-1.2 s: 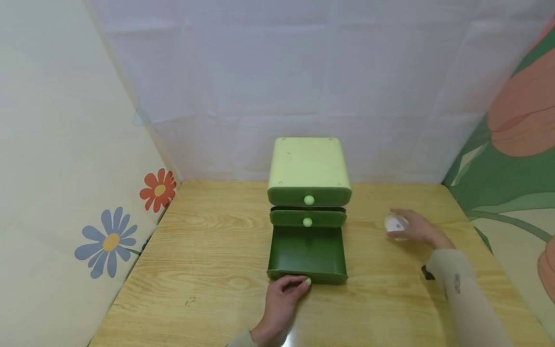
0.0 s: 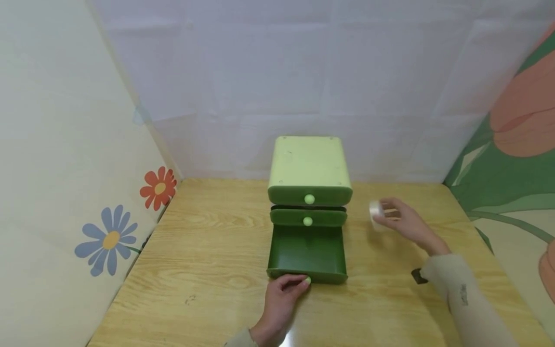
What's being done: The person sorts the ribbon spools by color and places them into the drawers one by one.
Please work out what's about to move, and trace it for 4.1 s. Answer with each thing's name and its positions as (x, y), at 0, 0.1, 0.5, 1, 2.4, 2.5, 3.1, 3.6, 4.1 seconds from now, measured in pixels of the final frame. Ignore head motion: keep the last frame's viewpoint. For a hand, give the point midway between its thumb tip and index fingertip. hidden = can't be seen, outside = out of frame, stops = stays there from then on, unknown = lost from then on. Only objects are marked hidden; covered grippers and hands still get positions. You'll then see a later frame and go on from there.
white ribbon spool: (376, 214) (375, 214) (365, 216) (349, 232) (318, 260) stops
right hand: (367, 208) (367, 208) (358, 211) (341, 228) (322, 240) (323, 240) (323, 239) (331, 214) (329, 170)

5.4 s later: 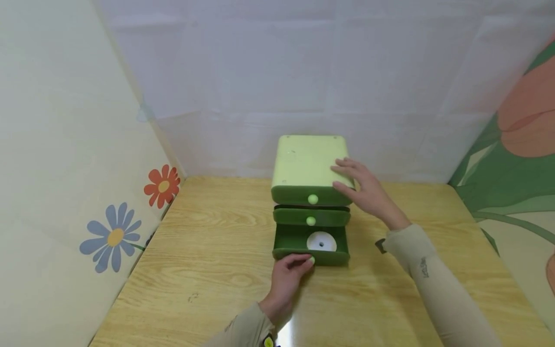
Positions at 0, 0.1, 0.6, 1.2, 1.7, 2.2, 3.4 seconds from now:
dark green drawer with round knob: (311, 247) (311, 245) (311, 240) (312, 235) (311, 233) (311, 228) (311, 228)
left hand: (303, 259) (303, 257) (303, 248) (303, 238) (304, 234) stops

